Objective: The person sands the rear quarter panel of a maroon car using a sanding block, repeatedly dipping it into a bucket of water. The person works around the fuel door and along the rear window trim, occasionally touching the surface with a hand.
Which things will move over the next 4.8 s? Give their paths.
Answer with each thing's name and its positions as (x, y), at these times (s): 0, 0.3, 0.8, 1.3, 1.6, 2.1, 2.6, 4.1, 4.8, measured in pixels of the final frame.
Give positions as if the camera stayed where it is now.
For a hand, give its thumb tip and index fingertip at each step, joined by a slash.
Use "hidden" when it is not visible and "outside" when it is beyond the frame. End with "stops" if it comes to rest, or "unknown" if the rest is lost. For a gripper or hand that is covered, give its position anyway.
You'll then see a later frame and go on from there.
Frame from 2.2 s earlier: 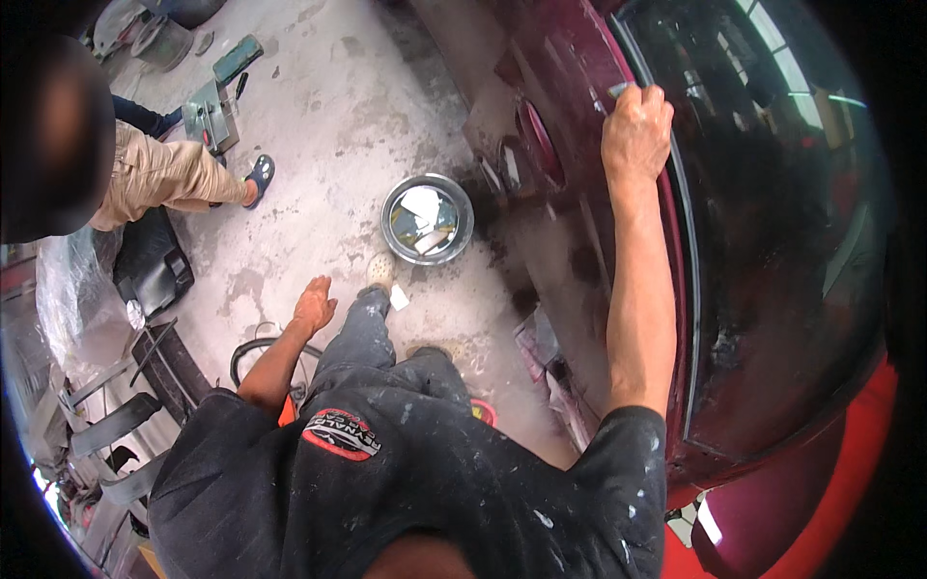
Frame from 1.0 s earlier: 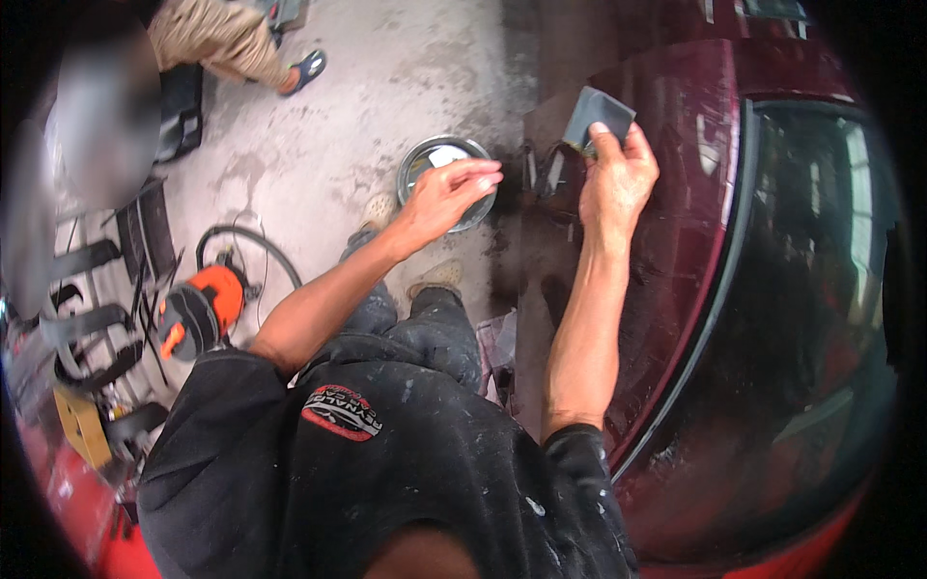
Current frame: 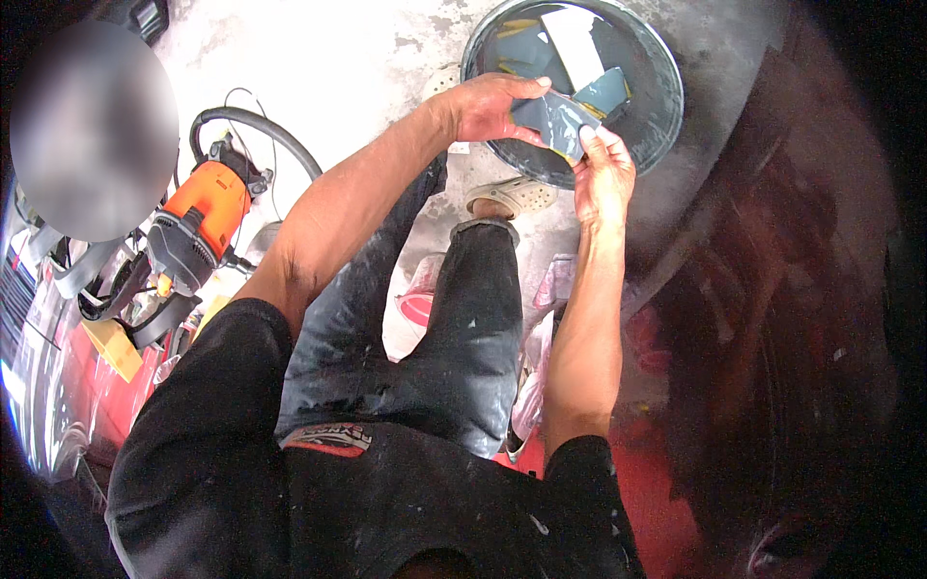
folded grey sandpaper piece: (556, 123) (548, 90) (544, 109) (522, 154) (830, 378) (804, 533) hidden hidden hidden
left hand: (550, 81)/(564, 93) (546, 93)/(554, 80) (538, 98)/(532, 92) (529, 156)/(531, 137) (813, 404)/(853, 341) (742, 520)/(780, 553) unknown
right hand: (586, 129)/(589, 125) (562, 98)/(570, 107) (544, 100)/(556, 106) (562, 195)/(556, 215) outside unknown

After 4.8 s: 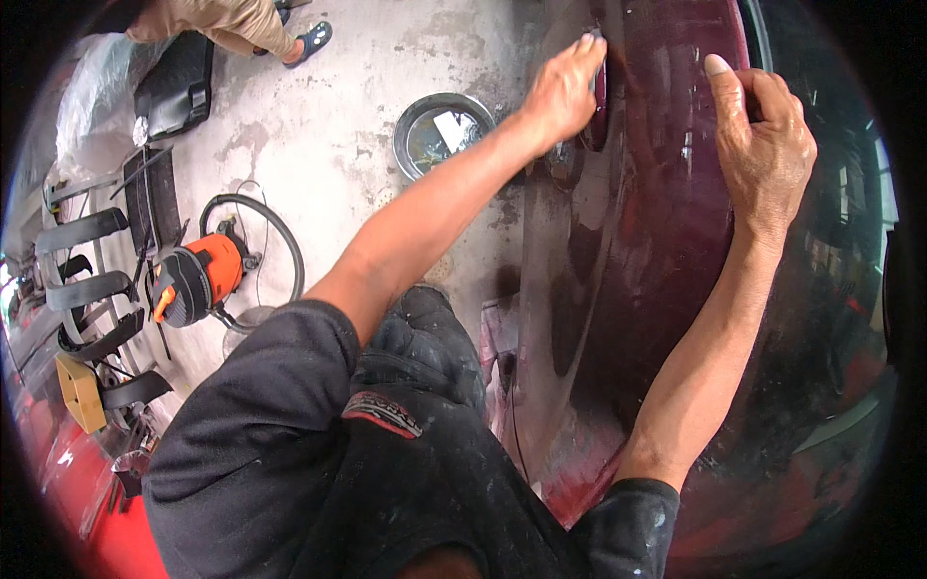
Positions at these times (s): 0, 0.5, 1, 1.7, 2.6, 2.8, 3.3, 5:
folded grey sandpaper piece: (594, 41) (589, 66) (597, 50) (594, 145) (591, 68) (592, 113) (563, 92) (593, 82)
left hand: (583, 80)/(602, 44) (589, 82)/(601, 56) (597, 63)/(609, 37) (591, 160)/(595, 124) (592, 78)/(596, 51) (587, 147)/(600, 110) (558, 98)/(564, 84) (602, 64)/(593, 61)

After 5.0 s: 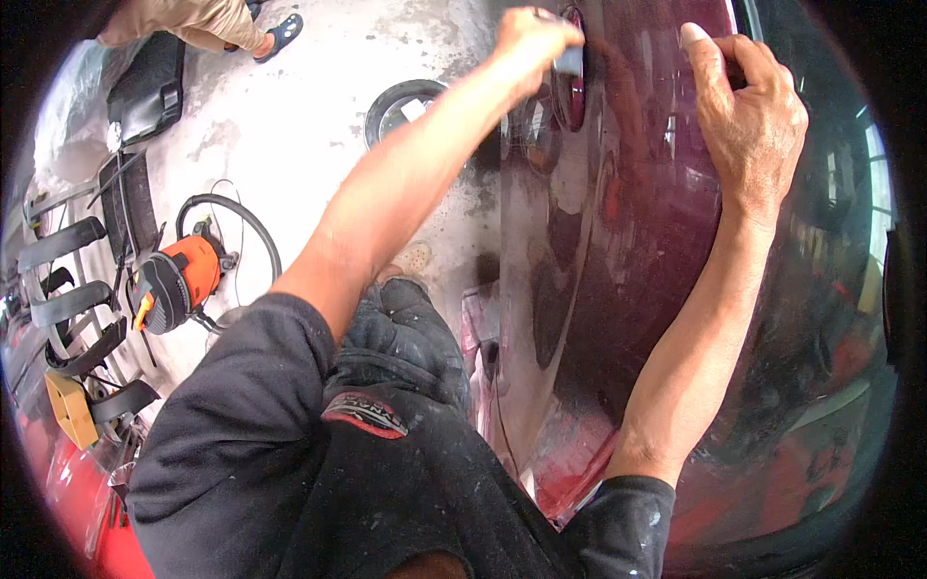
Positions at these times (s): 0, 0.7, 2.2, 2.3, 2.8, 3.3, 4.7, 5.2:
folded grey sandpaper piece: (569, 58) (572, 53) (571, 37) (567, 77) (572, 32) (567, 44) (571, 98) (576, 25)
left hand: (578, 40)/(569, 36) (589, 35)/(579, 32) (572, 51)/(577, 32) (570, 80)/(575, 53) (573, 37)/(578, 18) (571, 68)/(571, 44) (569, 100)/(574, 72) (572, 39)/(584, 13)
right hand: (680, 37)/(709, 54) (695, 43)/(721, 66) (695, 38)/(723, 58) (694, 41)/(724, 62) (695, 42)/(722, 62) (693, 38)/(721, 59) (698, 45)/(726, 66) (694, 41)/(721, 60)

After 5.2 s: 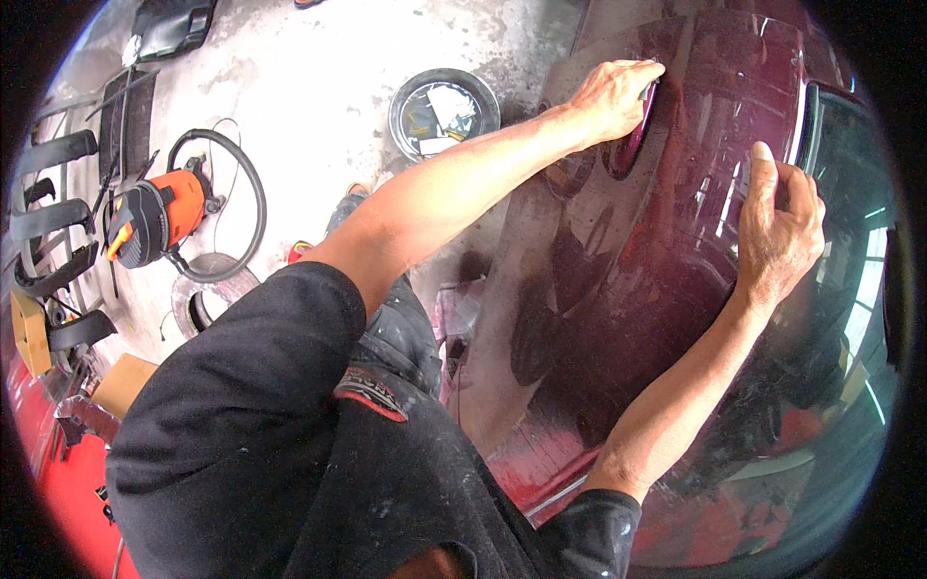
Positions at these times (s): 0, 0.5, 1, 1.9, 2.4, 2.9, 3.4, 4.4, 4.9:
folded grey sandpaper piece: (649, 81) (627, 110) (632, 97) (637, 90) (630, 77) (612, 117) (613, 114) (610, 118) (607, 126)
left hand: (640, 93)/(660, 74) (628, 121)/(648, 101) (635, 119)/(647, 99) (635, 112)/(642, 95) (625, 81)/(635, 69) (593, 150)/(613, 128) (590, 143)/(615, 118) (589, 155)/(612, 132) (587, 160)/(613, 135)

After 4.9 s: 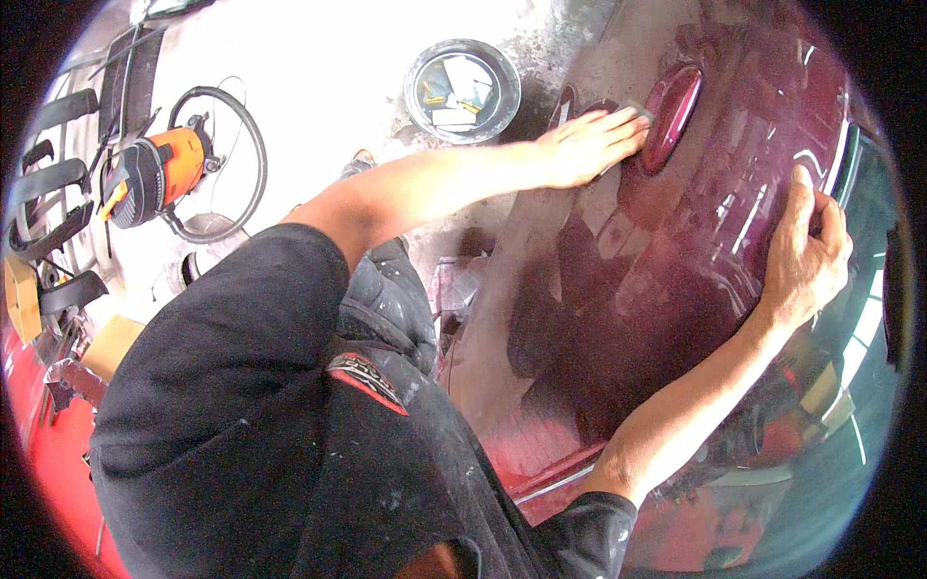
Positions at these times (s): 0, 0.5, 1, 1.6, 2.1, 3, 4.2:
folded grey sandpaper piece: (637, 117) (649, 87) (637, 120) (656, 63) (634, 130) (686, 78) (673, 78)
left hand: (613, 149)/(643, 128) (620, 137)/(652, 119) (611, 151)/(644, 138) (643, 114)/(664, 83) (617, 155)/(642, 128) (667, 92)/(694, 75) (653, 110)/(680, 73)
right hand: (799, 170)/(805, 188) (799, 174)/(808, 189) (796, 173)/(804, 191) (795, 175)/(803, 194) (792, 177)/(800, 198) (784, 170)/(792, 198) (788, 174)/(790, 202)

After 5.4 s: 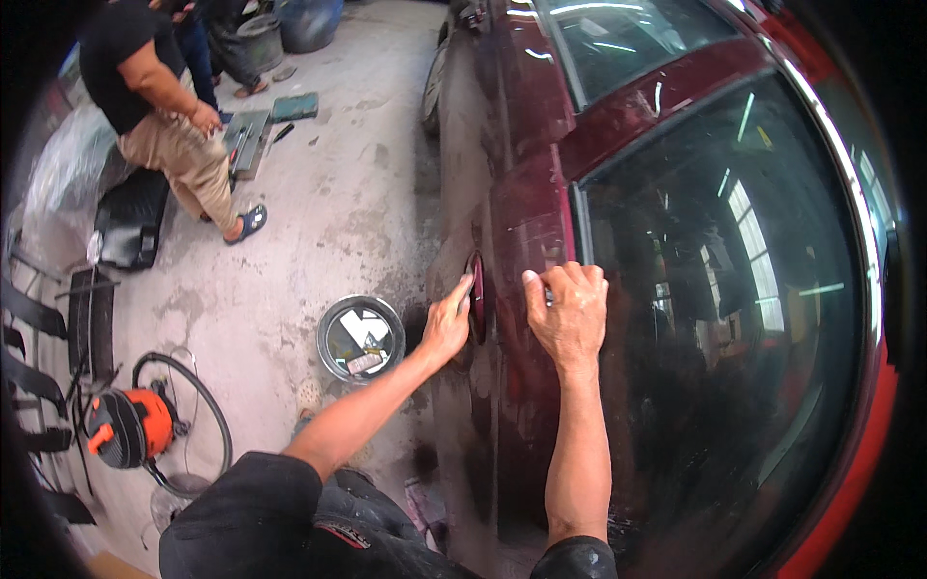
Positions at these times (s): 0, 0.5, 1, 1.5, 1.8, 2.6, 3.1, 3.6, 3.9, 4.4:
folded grey sandpaper piece: (468, 284) (467, 318) (468, 273) (470, 267) (472, 264) (375, 315) (312, 410) (317, 402) (319, 394) (318, 393)
bunch of grey and yellow sandpaper sheets: (374, 345) (374, 345) (374, 345) (374, 345) (374, 345) (374, 345) (374, 345) (374, 345) (392, 354) (342, 352)
left hand: (466, 302)/(468, 278) (467, 324)/(468, 294) (467, 293)/(467, 266) (470, 288)/(469, 262) (467, 285)/(472, 256) (375, 319)/(384, 306) (305, 409)/(314, 402) (316, 402)/(321, 399) (320, 393)/(324, 390) (319, 392)/(323, 391)
right hand: (531, 275)/(546, 284) (530, 267)/(543, 279) (531, 266)/(545, 277) (532, 264)/(551, 276) (532, 263)/(552, 272) (479, 313)/(493, 318) (355, 375)/(360, 373) (347, 373)/(357, 377) (372, 375)/(381, 380) (347, 350)/(346, 359)

